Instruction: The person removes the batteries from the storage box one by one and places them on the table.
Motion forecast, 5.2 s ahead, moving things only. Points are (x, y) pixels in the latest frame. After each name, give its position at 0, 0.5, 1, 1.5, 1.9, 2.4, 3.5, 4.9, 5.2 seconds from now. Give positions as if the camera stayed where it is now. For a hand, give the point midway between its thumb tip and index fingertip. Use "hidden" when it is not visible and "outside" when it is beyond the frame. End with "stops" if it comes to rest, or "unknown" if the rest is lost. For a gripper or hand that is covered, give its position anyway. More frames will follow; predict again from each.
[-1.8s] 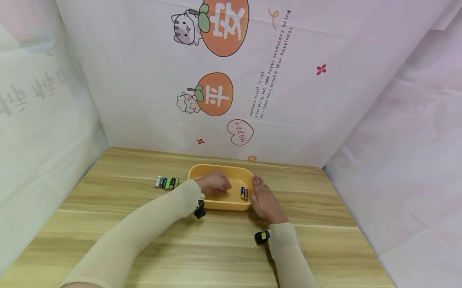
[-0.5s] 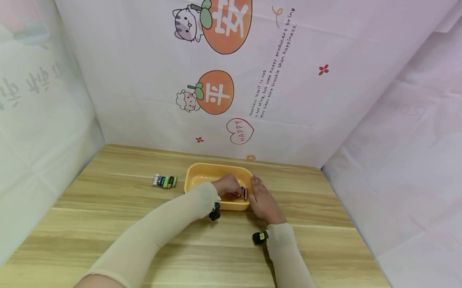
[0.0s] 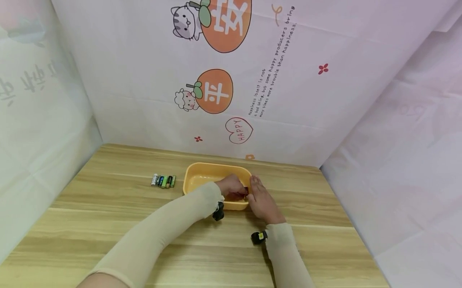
purple and gold battery: (243, 192) (241, 194) (240, 195) (241, 195) (240, 189) (235, 182) (214, 175) (171, 174) (165, 175)
left hand: (251, 194) (253, 195) (252, 195) (249, 191) (248, 189) (244, 181) (222, 175) (178, 171) (172, 171)

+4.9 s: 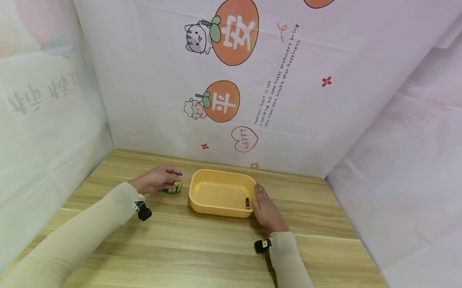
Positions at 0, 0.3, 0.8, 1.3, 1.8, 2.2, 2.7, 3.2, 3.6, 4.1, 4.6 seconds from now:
purple and gold battery: (178, 178) (173, 179) (165, 179) (157, 182) stops
left hand: (186, 176) (180, 175) (172, 176) (165, 178) (164, 178) (164, 179) (165, 181) (165, 181) (164, 180) (166, 173) (181, 172)

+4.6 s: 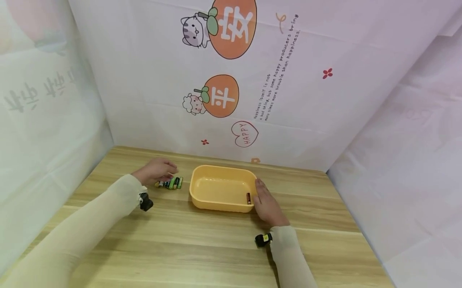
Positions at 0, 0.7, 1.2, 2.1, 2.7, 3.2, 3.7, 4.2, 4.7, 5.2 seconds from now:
left hand: (181, 168) (206, 169) (217, 172) (233, 183) (235, 189) (243, 194) (250, 199) (251, 197) (255, 196) (258, 199)

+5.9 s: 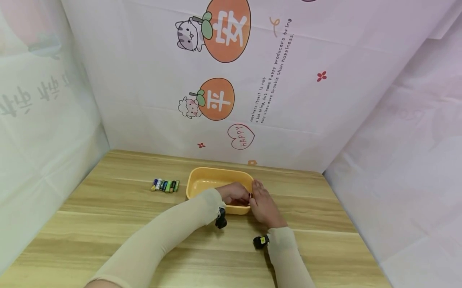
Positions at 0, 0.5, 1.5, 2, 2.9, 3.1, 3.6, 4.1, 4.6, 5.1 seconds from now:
dark red battery: (250, 198) (246, 197) (228, 188) (220, 185) (202, 178) (198, 176) (184, 177) (174, 177) (160, 180) (151, 181)
left hand: (255, 201) (253, 198) (234, 188) (225, 183) (209, 175) (204, 174) (189, 174) (179, 174) (166, 177) (156, 178)

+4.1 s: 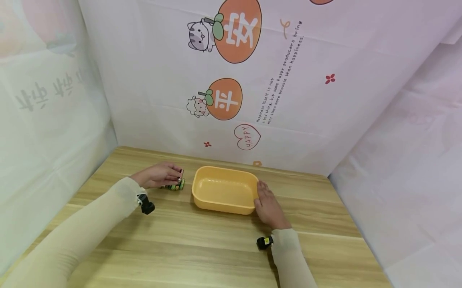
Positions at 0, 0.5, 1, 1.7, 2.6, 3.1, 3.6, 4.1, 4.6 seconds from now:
dark red battery: (181, 175) (168, 178) (158, 178) (154, 179) (156, 181) stops
left hand: (186, 173) (173, 175) (163, 175) (159, 176) (162, 179) (161, 179) (159, 178) (156, 180) (151, 181)

